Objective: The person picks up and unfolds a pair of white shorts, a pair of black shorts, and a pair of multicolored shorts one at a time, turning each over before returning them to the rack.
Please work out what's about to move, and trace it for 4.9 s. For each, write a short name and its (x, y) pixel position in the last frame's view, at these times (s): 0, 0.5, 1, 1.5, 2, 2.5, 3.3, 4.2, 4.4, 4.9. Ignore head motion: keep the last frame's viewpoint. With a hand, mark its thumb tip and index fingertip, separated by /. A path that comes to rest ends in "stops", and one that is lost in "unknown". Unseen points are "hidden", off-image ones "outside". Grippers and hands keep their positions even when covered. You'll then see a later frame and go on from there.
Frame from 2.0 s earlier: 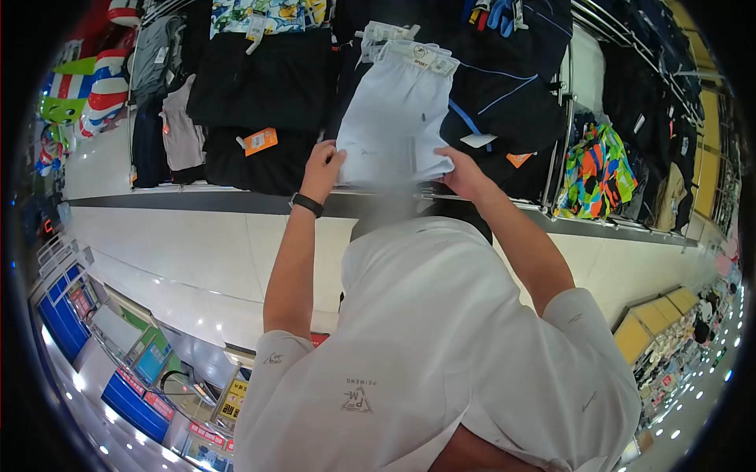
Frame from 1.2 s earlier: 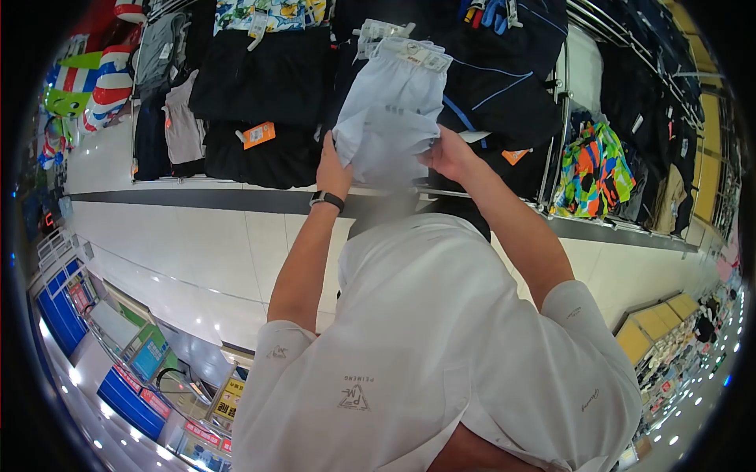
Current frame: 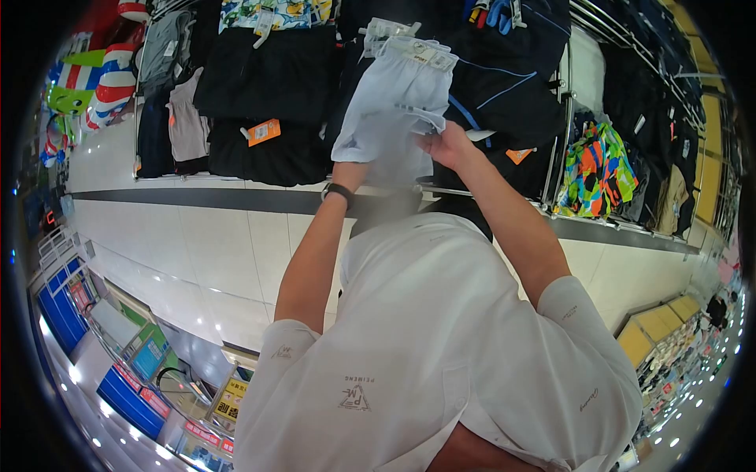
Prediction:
white shorts with black stripes: (396, 106) (395, 101) (396, 106) (396, 116) (396, 118) (395, 119) (418, 111) (376, 101) (371, 95) (379, 98)
left hand: (377, 158)/(367, 140) (353, 130)/(346, 126) (339, 143)/(338, 132) (342, 148)/(333, 125) (342, 157)/(335, 158) (352, 156)/(340, 131) (441, 68)/(398, 25) (310, 45)/(319, 48) (312, 32)/(319, 35) (330, 45)/(335, 46)
right hand: (430, 120)/(417, 116) (431, 127)/(419, 127) (441, 144)/(435, 143) (429, 164)/(429, 158) (431, 164)/(434, 153) (426, 174)/(427, 162) (402, 167)/(397, 156) (428, 144)/(428, 148) (432, 146)/(434, 149) (423, 59)/(439, 42)

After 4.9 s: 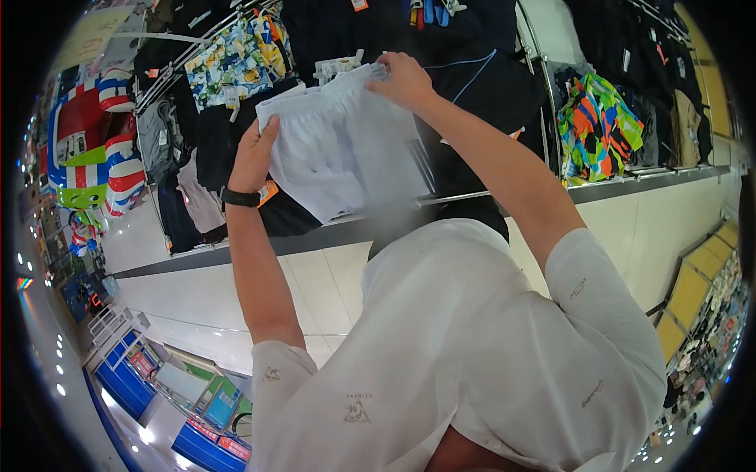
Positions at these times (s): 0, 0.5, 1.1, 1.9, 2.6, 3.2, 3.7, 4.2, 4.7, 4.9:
white shorts with black stripes: (340, 142) (336, 161) (366, 144) (459, 132) (452, 114) (512, 160) (510, 253) (525, 265) (523, 249) (529, 236)
left hand: (273, 117)/(284, 111) (271, 151)/(281, 136) (227, 201)/(226, 156) (262, 139)/(292, 113) (460, 134)/(404, 83) (505, 200)/(472, 133) (494, 252)/(488, 188) (511, 275)/(512, 253) (500, 274)/(501, 221) (524, 294)/(507, 214)
right hand: (371, 87)/(381, 63) (357, 110)/(366, 87) (430, 49)/(452, 24) (542, 7)/(528, 7) (483, 140)/(479, 97) (540, 191)/(527, 110) (549, 278)/(553, 224) (557, 284)/(539, 220) (545, 250)/(535, 198) (558, 240)/(553, 182)

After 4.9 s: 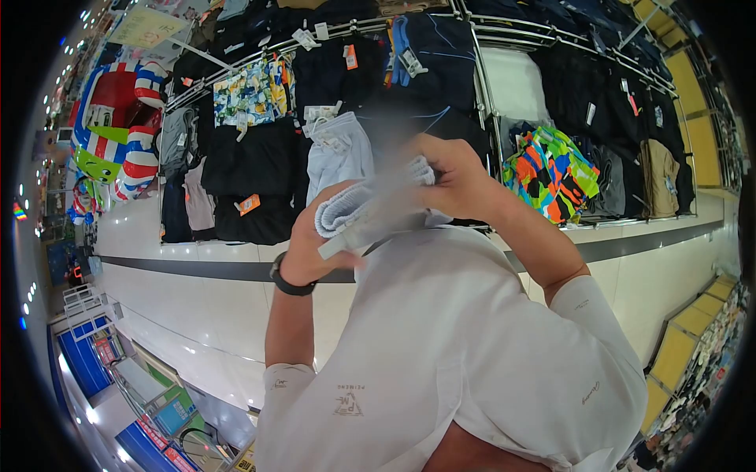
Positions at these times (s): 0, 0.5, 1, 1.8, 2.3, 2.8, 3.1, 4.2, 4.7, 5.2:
white shorts with black stripes: (372, 203) (376, 213) (345, 199) (314, 186) (334, 186) (371, 180) (407, 165) (416, 218) (431, 214) (441, 206)
left hand: (367, 245)/(363, 192) (365, 232)/(366, 201) (327, 214)/(321, 177) (244, 206)/(241, 167) (315, 192)/(310, 160) (329, 164)/(336, 153) (351, 183)/(363, 186) (349, 220)/(357, 217) (362, 239)/(370, 215) (376, 219)/(380, 225)
right hand: (397, 208)/(394, 167) (406, 222)/(389, 185) (397, 196)/(385, 172) (390, 201)/(382, 192) (383, 193)/(361, 116) (403, 163)/(384, 141) (448, 155)/(413, 133) (483, 228)/(469, 195) (494, 221)/(480, 189) (500, 207)/(484, 174)

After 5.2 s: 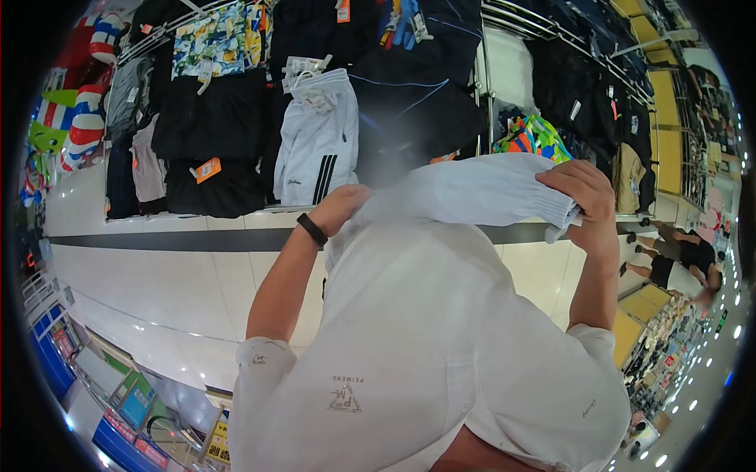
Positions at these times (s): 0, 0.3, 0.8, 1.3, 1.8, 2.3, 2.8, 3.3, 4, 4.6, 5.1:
white shorts with black stripes: (467, 192) (473, 192) (467, 181) (464, 176) (452, 150) (371, 147) (326, 132) (321, 131) stops
left hand: (373, 195)/(375, 202) (384, 203)/(378, 198) (373, 196)/(381, 198) (387, 197)/(388, 191) (373, 206)/(377, 206) (318, 207)/(319, 203) (292, 186)/(290, 185) (290, 188)/(281, 180) (340, 196)/(339, 195) (351, 199)/(361, 182) (318, 171)/(321, 166)
right hand: (546, 209)/(545, 178) (550, 205)/(547, 175) (541, 199)/(545, 163) (530, 171)/(540, 149) (503, 105)/(511, 106) (398, 114)/(393, 99) (316, 84)/(312, 77) (313, 76)/(315, 61) (312, 77)/(315, 67) (312, 82)/(314, 64) (308, 83)/(313, 65)

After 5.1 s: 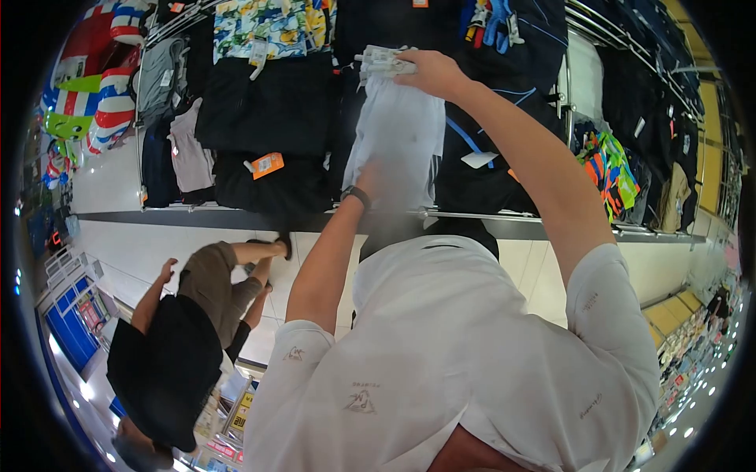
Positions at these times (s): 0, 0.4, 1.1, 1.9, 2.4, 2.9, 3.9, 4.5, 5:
white shorts with black stripes: (399, 132) (399, 138) (399, 135) (395, 131) (410, 140) (414, 149) (411, 158) (408, 151) (407, 150)
black shorts with blue waistband: (484, 132) (484, 132) (484, 132) (484, 132) (484, 132) (484, 132) (484, 132) (484, 132) (523, 122)
left hand: (395, 172)/(397, 166) (381, 171)/(380, 171) (382, 170)/(375, 168) (371, 178)/(363, 184) (383, 133)/(370, 122) (406, 104)/(410, 91) (405, 121)/(410, 111) (393, 98)/(404, 82) (390, 99)/(400, 76)
right hand: (397, 81)/(400, 59) (402, 107)/(394, 84) (442, 213)/(438, 199) (477, 228)/(477, 222) (492, 233)/(490, 229) (488, 226)/(488, 224) (477, 230)/(475, 229) (476, 233)/(477, 231) (498, 141)/(493, 120)

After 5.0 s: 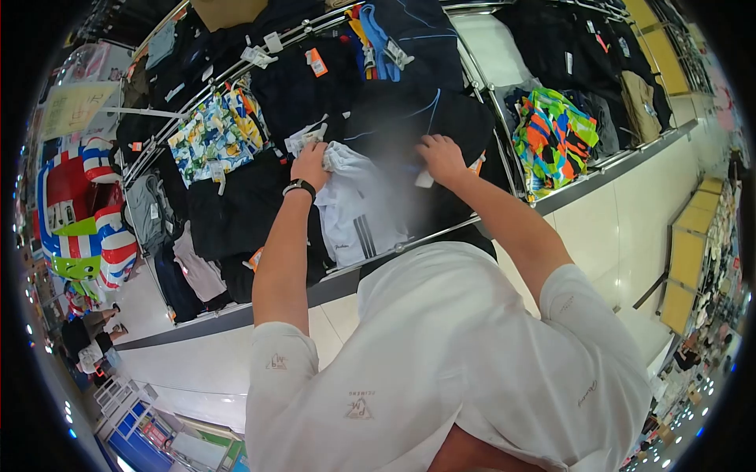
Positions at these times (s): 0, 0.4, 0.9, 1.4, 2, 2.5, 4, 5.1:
black shorts with blue waistband: (428, 136) (456, 134) (454, 190) (480, 197) (488, 188) (495, 140) (474, 155) (480, 169)
left hand: (328, 168)/(327, 145) (340, 173)/(330, 143) (440, 170)/(412, 112) (477, 209)/(466, 191) (528, 189)/(510, 187) (514, 95)/(479, 91) (535, 171)/(531, 159) (468, 141)/(474, 110)
right hand: (430, 157)/(416, 143) (509, 116)/(503, 107) (513, 165)/(507, 174) (535, 179)/(510, 177) (562, 158)/(550, 150) (632, 109)/(616, 106) (560, 172)/(552, 133) (580, 163)/(577, 146)

